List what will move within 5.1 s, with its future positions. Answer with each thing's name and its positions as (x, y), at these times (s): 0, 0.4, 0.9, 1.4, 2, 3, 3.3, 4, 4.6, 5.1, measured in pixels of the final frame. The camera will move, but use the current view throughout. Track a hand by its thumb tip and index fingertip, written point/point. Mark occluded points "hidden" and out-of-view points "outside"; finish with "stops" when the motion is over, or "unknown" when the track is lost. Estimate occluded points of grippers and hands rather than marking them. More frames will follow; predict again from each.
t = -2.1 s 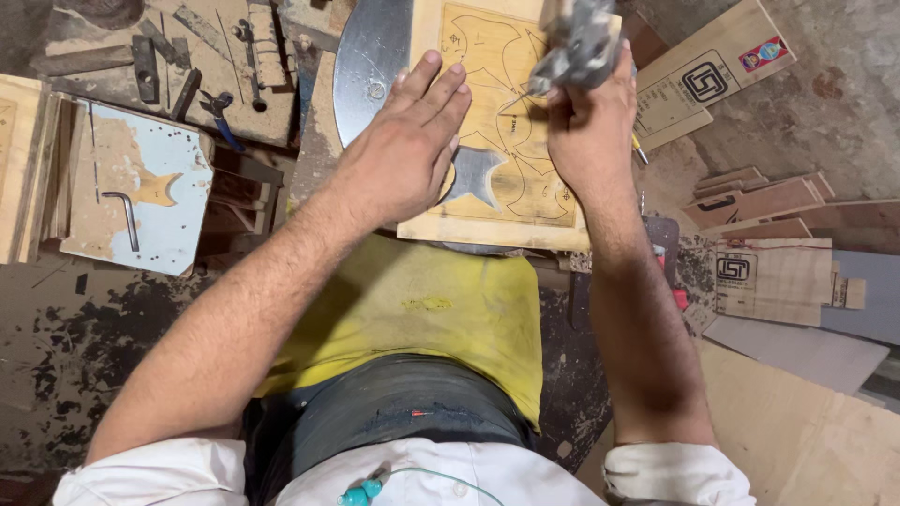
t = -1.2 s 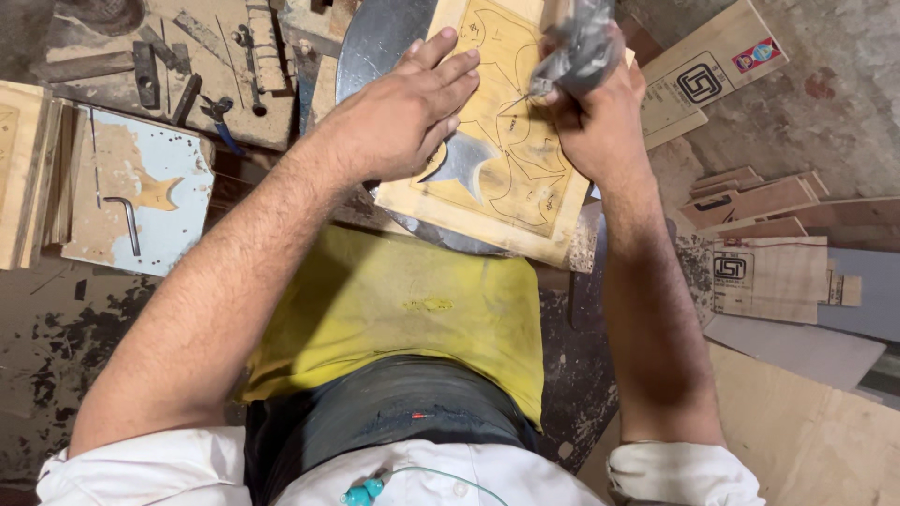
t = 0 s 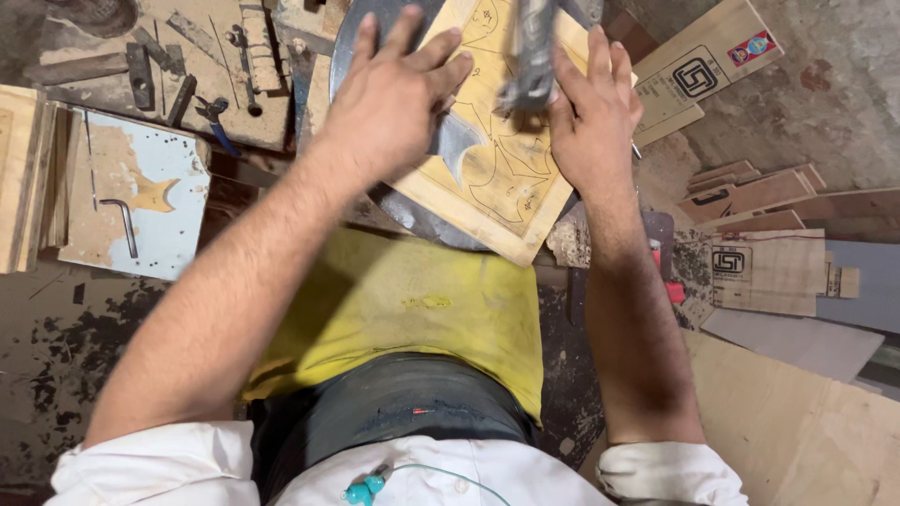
wooden board with paper pattern: (499, 112) (501, 113) (499, 110) (501, 108) (497, 106) (499, 99) (500, 98) (507, 101) (491, 88) (458, 116)
left hand: (431, 101)/(469, 58) (451, 132)/(457, 86) (446, 125)/(457, 82) (443, 119)/(461, 75) (442, 115)/(466, 69) (442, 111)/(466, 60) (444, 109)/(465, 61) (442, 124)/(457, 68) (444, 184)/(427, 121) (527, 293)/(511, 226)
right hand: (555, 95)/(552, 52) (552, 97)/(553, 57) (558, 95)/(558, 50) (567, 108)/(565, 75) (564, 99)/(567, 55) (564, 95)/(557, 77) (569, 97)/(568, 50) (516, 168)/(546, 151) (513, 211)/(534, 167) (539, 120)/(540, 108)

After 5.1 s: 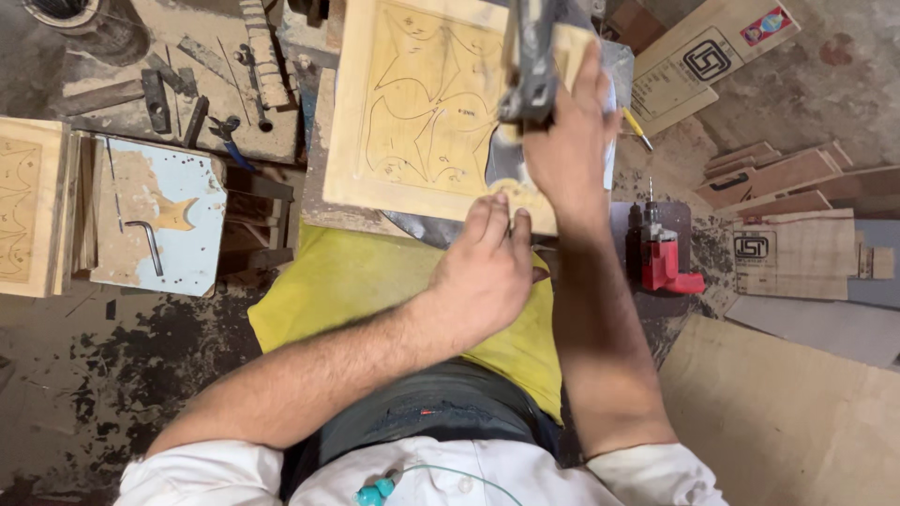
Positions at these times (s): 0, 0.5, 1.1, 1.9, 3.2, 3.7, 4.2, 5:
wooden board with paper pattern: (457, 110) (453, 118) (448, 109) (447, 103) (444, 96) (445, 95) (442, 91) (435, 87)
left hand: (534, 278)/(515, 213) (472, 263)/(465, 157) (478, 247)/(463, 145) (474, 246)/(464, 144) (474, 241)/(461, 136) (474, 237)/(461, 134) (476, 231)/(461, 128) (473, 229)/(456, 127)
right hand: (539, 108)/(539, 97) (512, 72)/(498, 24) (510, 69)/(501, 32) (517, 74)/(514, 50) (511, 46)/(520, 9) (517, 52)/(531, 41) (525, 37)/(532, 16) (543, 101)/(545, 95)

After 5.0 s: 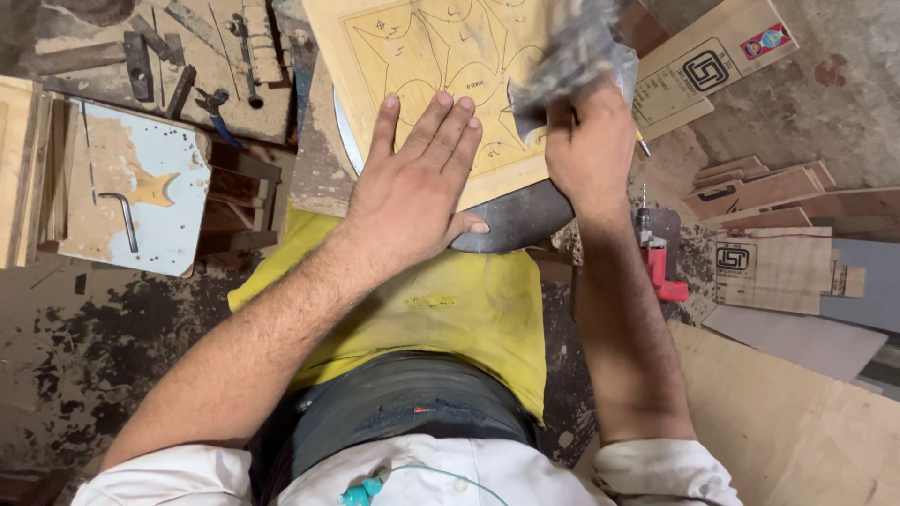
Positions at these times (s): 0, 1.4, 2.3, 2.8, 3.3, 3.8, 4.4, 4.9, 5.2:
wooden board with paper pattern: (450, 77) (441, 83) (498, 70) (527, 90) (531, 91) (515, 88) (520, 83) (517, 77) (517, 75)
left hand: (478, 230)/(469, 122) (500, 222)/(469, 123) (440, 198)/(483, 104) (433, 163)/(492, 94) (444, 166)/(499, 90) (449, 177)/(486, 89) (447, 168)/(484, 85) (448, 167)/(483, 80) (449, 164)/(483, 76)
right hand: (560, 102)/(564, 95) (563, 82)/(557, 56) (547, 170)/(592, 119) (495, 227)/(572, 181) (495, 220)/(573, 176) (510, 215)/(581, 157) (509, 214)/(580, 154) (508, 210)/(579, 150) (512, 207)/(579, 147)

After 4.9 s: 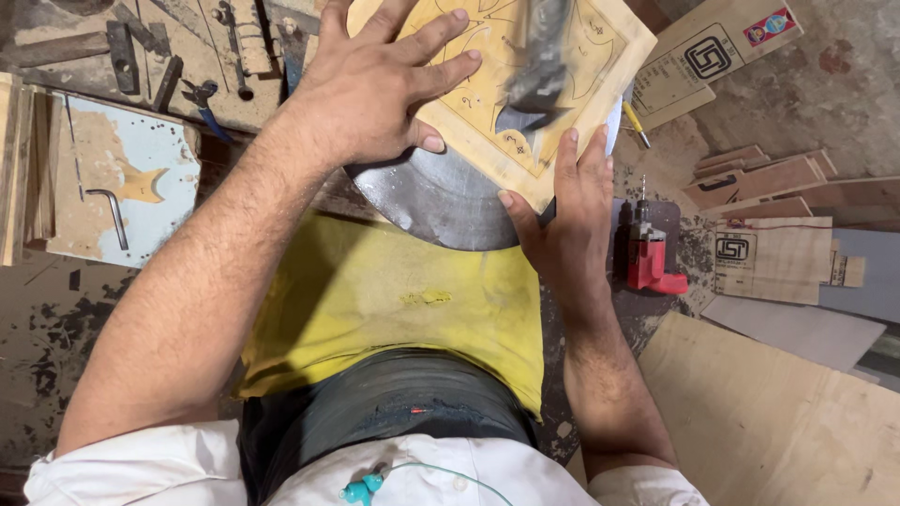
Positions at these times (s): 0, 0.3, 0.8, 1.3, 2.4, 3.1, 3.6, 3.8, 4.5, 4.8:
wooden board with paper pattern: (508, 56) (508, 54) (508, 55) (510, 55) (509, 53) (501, 42) (496, 43) (496, 37) (481, 37) (479, 36)
left hand: (437, 152)/(473, 60) (438, 149)/(472, 56) (438, 148)/(470, 56) (439, 144)/(469, 51) (445, 140)/(470, 45) (436, 135)/(465, 42) (430, 148)/(466, 50) (433, 145)/(465, 49) (432, 149)/(454, 72) (437, 162)/(439, 92)
right hand: (500, 197)/(572, 133) (504, 194)/(572, 131) (506, 191)/(572, 127) (507, 186)/(576, 119) (504, 182)/(574, 115) (568, 156)/(583, 133) (602, 111)/(625, 94) (636, 116)/(653, 95) (466, 175)/(505, 122) (473, 174)/(515, 126)

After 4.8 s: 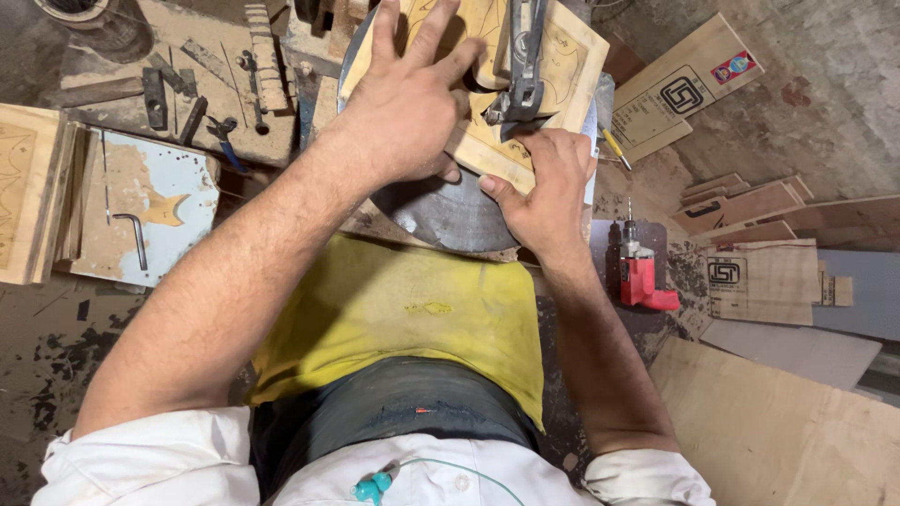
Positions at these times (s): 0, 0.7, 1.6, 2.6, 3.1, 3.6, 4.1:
star-shaped wooden cutout: hidden hidden (133, 228) (90, 164) stops
metal scroll saw arm: (523, 77) (523, 77) (523, 77) (519, 61) (515, 29) (524, 26) (522, 25)
left hand: (446, 173)/(447, 112) (426, 167)/(427, 99) (172, 222)/(104, 229) (471, 129)/(461, 85) (481, 122)/(469, 98) (475, 109)/(464, 98) (473, 117)/(463, 101)
right hand: (479, 182)/(515, 139) (497, 194)/(534, 153) (488, 195)/(518, 153) outside (477, 177)/(513, 140) (482, 38)/(522, 30) (485, 26)/(520, 40)

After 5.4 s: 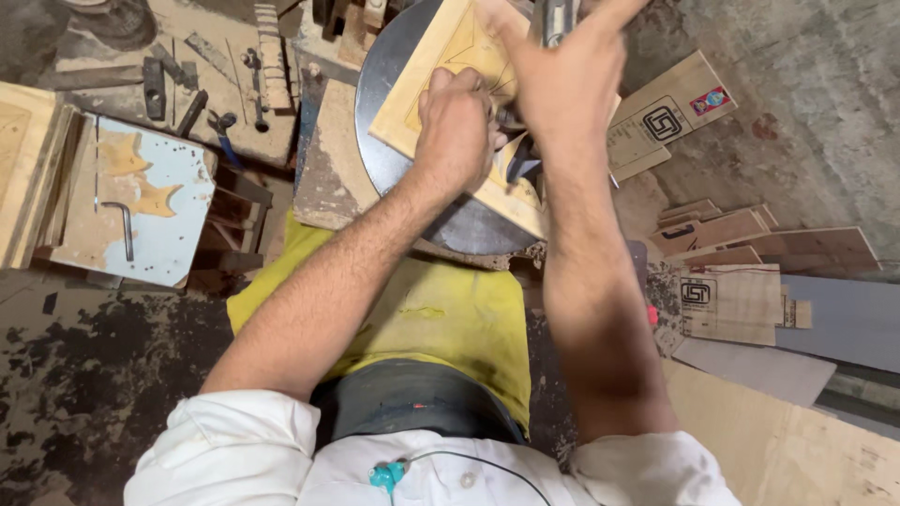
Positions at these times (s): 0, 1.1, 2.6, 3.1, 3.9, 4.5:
wooden board with paper pattern: (496, 98) (508, 112) (561, 126) (562, 128) (556, 124) (534, 131)
metal scroll saw arm: (557, 20) (569, 70) stops
left hand: (486, 134)/(490, 122) (408, 132)/(380, 86) (473, 131)/(504, 140) (478, 137)/(500, 146) (475, 133)/(500, 141) (470, 197)/(440, 211)
right hand: (490, 14)/outside (622, 131)/(628, 111) (602, 226)/(615, 208) (601, 228)/(615, 211) (595, 228)/(608, 210) (564, 225)/(590, 221)

